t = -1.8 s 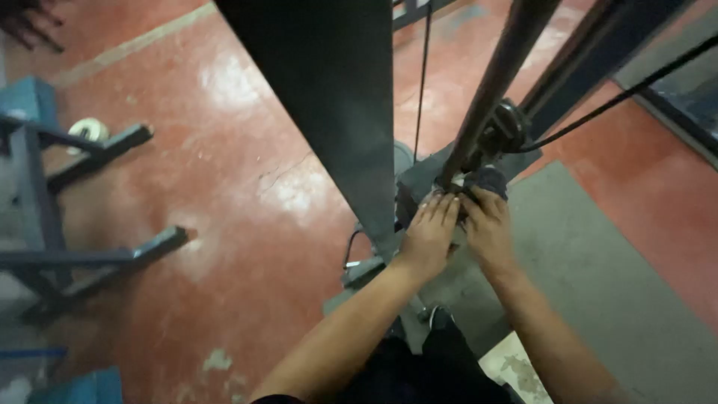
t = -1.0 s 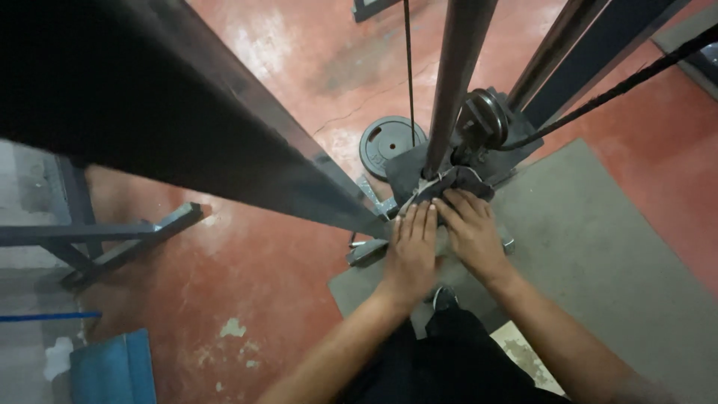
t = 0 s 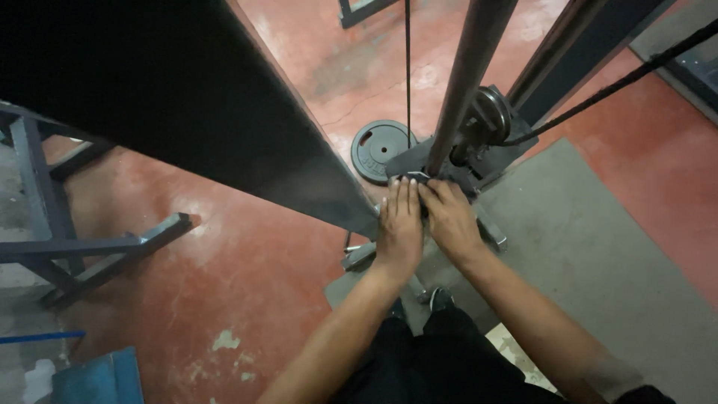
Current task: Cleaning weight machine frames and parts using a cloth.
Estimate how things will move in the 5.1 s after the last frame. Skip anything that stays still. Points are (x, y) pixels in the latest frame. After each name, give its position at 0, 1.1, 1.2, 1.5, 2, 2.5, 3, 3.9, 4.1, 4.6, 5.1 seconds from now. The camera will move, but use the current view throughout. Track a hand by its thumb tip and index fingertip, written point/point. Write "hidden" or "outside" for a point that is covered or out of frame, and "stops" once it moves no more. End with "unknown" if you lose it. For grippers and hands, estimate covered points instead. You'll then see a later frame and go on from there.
dark cloth with grey and red patches: (418, 182) (483, 159) (482, 156) (479, 163) (513, 143) (514, 140) (506, 145) (503, 152) (499, 150) (504, 146) (507, 145)
left hand: (415, 216)/(411, 182) (478, 196)/(485, 159) (480, 190)/(487, 153) (477, 206)/(483, 165) (499, 182)/(506, 148) (489, 188)/(494, 159) (483, 191)/(489, 158) (470, 197)/(481, 167) (469, 204)/(481, 169) (485, 212)/(487, 169) (494, 206)/(492, 168)
right hand: (431, 206)/(421, 185) (485, 179)/(485, 163) (487, 172)/(487, 156) (491, 177)/(489, 166) (513, 150)/(510, 133) (497, 173)/(496, 153) (505, 170)/(500, 152) (498, 178)/(493, 160) (499, 180)/(493, 159) (504, 183)/(499, 160) (523, 178)/(508, 155)

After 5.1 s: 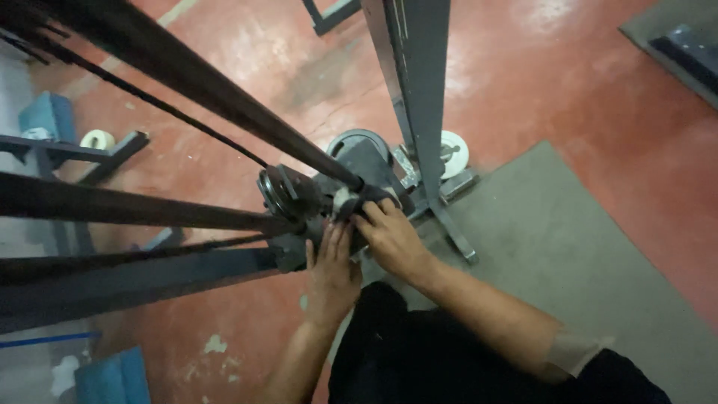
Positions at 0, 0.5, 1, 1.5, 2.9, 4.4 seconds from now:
dark cloth with grey and red patches: (359, 202) (362, 190) (366, 192) (372, 188) (381, 203) (377, 186)
left hand: (351, 262)/(345, 225) (369, 235)/(363, 200) (381, 236)/(365, 204) (405, 222)/(381, 204) (412, 235)/(388, 222) (410, 229)/(381, 209)
right hand: (369, 237)/(354, 215) (378, 211)/(370, 197) (382, 214)/(372, 202) (412, 215)/(380, 193) (408, 204)/(392, 206) (395, 189)/(375, 184)

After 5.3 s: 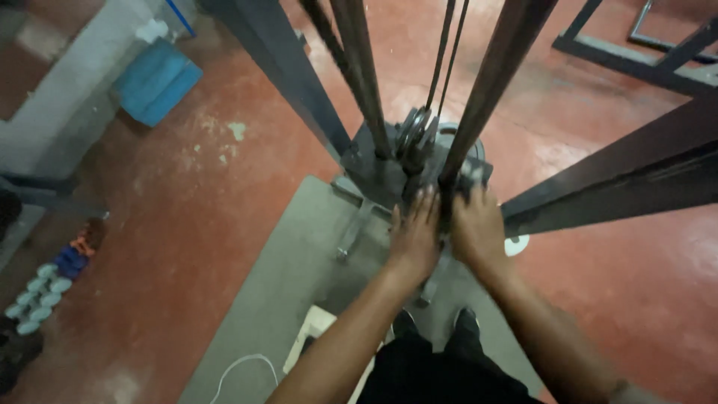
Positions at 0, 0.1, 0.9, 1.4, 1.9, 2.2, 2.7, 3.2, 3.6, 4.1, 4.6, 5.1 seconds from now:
dark cloth with grey and red patches: (460, 186) (450, 195) (444, 192) (460, 207) (589, 200) (688, 135) (681, 186) outside outside outside hidden outside
left hand: (439, 239)/(435, 194) (430, 241)/(428, 203) (431, 239)/(433, 201) (456, 245)/(449, 217) (608, 280)/(589, 219) outside outside/(665, 230) outside outside outside unknown
right hand: (461, 218)/(459, 201) (442, 221)/(441, 203) (455, 210)/(452, 195) (466, 234)/(461, 217) (569, 218)/(597, 217) (643, 213)/(656, 178) (689, 218)/outside outside outside outside unknown

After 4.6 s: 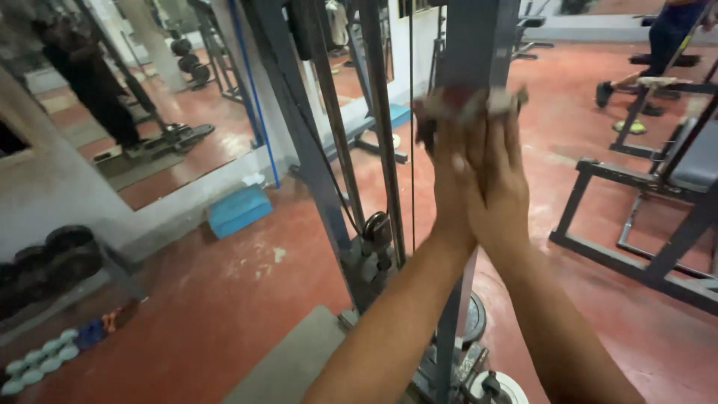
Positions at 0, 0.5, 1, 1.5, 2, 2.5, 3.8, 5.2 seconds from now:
dark cloth with grey and red patches: (466, 110) (464, 123) (466, 123) (465, 138) (466, 171) (449, 215) (468, 209) (472, 258)
left hand: (489, 147)/(470, 108) (494, 154)/(481, 118) (487, 146)/(478, 118) (469, 169)/(459, 134) (486, 202)/(472, 170) (448, 257)/(444, 237) (475, 236)/(454, 205) (494, 279)/(497, 253)
right hand: (459, 162)/(498, 115) (455, 170)/(501, 123) (458, 175)/(500, 121) (462, 199)/(495, 148) (471, 224)/(495, 176) (456, 260)/(482, 219) (461, 256)/(487, 212) (515, 260)/(491, 245)

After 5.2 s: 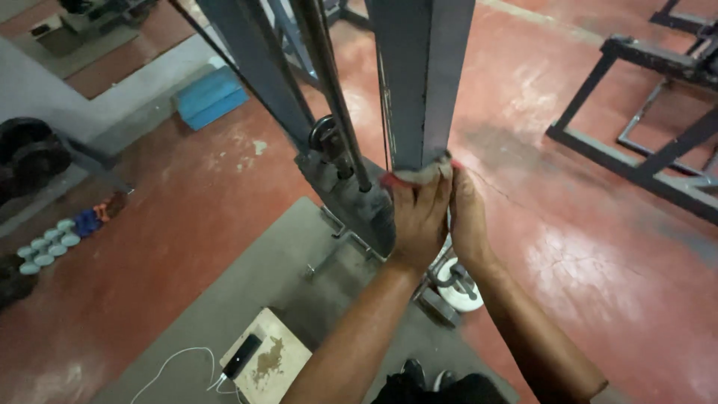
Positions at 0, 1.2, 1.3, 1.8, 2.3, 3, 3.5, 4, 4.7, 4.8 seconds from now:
dark cloth with grey and red patches: (421, 175) (441, 149) (444, 168) (434, 156) (462, 152) (466, 147) (485, 109) (482, 84) (510, 2) outside
left hand: (443, 199)/(449, 171) (471, 173)/(463, 152) (468, 183)/(461, 164) (461, 172)/(451, 153) (473, 151)/(467, 144) (473, 151)/(471, 145) (471, 113)/(497, 96) (473, 96)/(484, 73) (460, 48)/outside outside
right hand: (467, 181)/(448, 157) (501, 173)/(466, 140) (488, 179)/(461, 151) (494, 174)/(460, 147) (524, 156)/(479, 129) (522, 147)/(478, 104) (531, 109)/(495, 84) (529, 93)/(482, 66) (553, 25)/outside (574, 7)/outside

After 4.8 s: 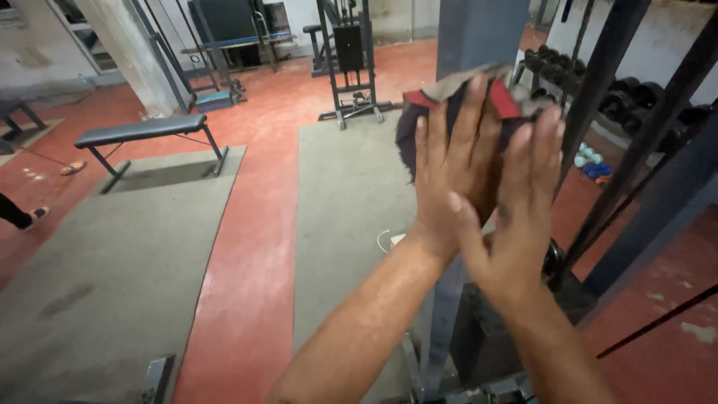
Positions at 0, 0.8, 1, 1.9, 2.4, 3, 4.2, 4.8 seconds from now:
dark cloth with grey and red patches: (458, 112) (476, 68) (491, 96) (455, 210) (448, 271) (445, 298) (447, 300) (450, 286)
left hand: (500, 155)/(494, 109) (501, 128)/(515, 82) (500, 139)/(488, 88) (470, 246)/(437, 203) (454, 289)/(429, 256) (449, 319)/(424, 281) (453, 312)/(427, 274) (441, 295)/(427, 264)
right hand: (453, 197)/(516, 134) (440, 182)/(511, 113) (427, 199)/(496, 128) (445, 262)/(478, 212) (458, 288)/(477, 265) (459, 308)/(472, 291) (452, 315)/(471, 280) (432, 314)/(482, 259)

